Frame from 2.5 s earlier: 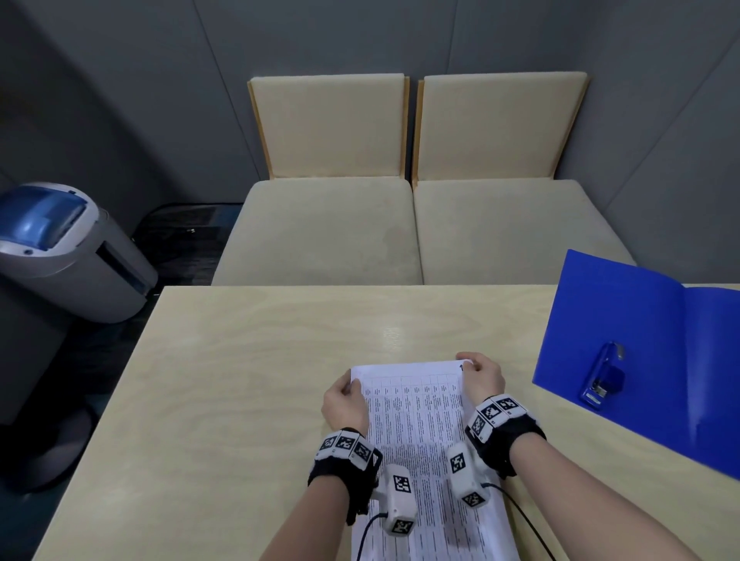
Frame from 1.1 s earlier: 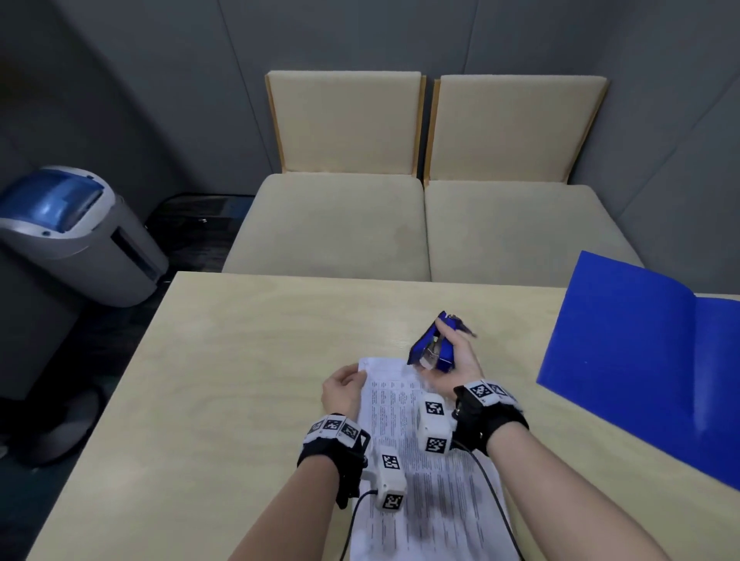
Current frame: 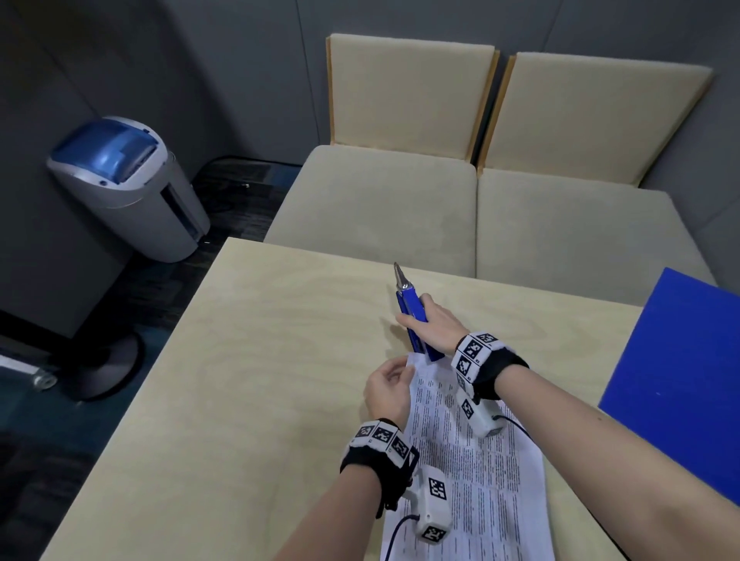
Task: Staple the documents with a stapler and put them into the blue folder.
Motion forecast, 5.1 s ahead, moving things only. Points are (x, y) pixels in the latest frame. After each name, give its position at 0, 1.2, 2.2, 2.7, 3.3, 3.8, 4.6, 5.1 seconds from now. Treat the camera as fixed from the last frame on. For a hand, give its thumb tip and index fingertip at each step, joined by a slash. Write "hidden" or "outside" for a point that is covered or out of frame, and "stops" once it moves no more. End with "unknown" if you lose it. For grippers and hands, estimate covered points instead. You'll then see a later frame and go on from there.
stack of printed documents: (474, 474) (472, 477) (462, 473) (467, 469) (423, 440) (460, 426) outside outside
blue stapler: (413, 310) (402, 313) (399, 311) (414, 307) (528, 357) (592, 420) stops
blue folder: (688, 376) (688, 376) (688, 376) (688, 376) (688, 376) (688, 376) outside (735, 438)
left hand: (410, 365)/(411, 359) (408, 366)/(404, 366) (418, 374)/(407, 361) (425, 394)/(399, 355) (360, 372)/(333, 354) (404, 341)/(404, 324) (661, 466)/(651, 425) (605, 461)/(575, 453)
right hand: (398, 314)/(418, 317) (390, 310)/(403, 325) (389, 322)/(400, 328) (400, 306)/(414, 313) (522, 370)/(538, 362) (510, 427)/(501, 399) outside outside

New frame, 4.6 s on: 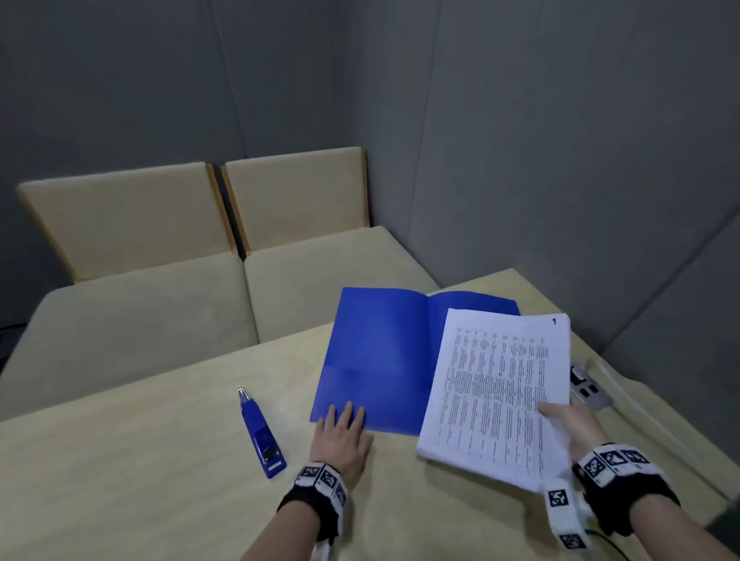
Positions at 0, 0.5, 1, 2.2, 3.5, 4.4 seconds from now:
stack of printed documents: (499, 391) (472, 368) (459, 372) (436, 443) (441, 460) (420, 416)
blue folder: (405, 359) (381, 388) (364, 452) (353, 472) (364, 470) (356, 436)
left hand: (368, 435)/(360, 407) (320, 461)/(309, 469) (279, 547)/(262, 556) (398, 519)/(394, 511) outside/(409, 495) (427, 536)/(403, 448)
right hand: (537, 408)/(535, 394) (503, 384)/(504, 373) (482, 391)/(482, 389) (469, 472)/(458, 453) (501, 478)/(498, 481) (442, 451)/(450, 422)

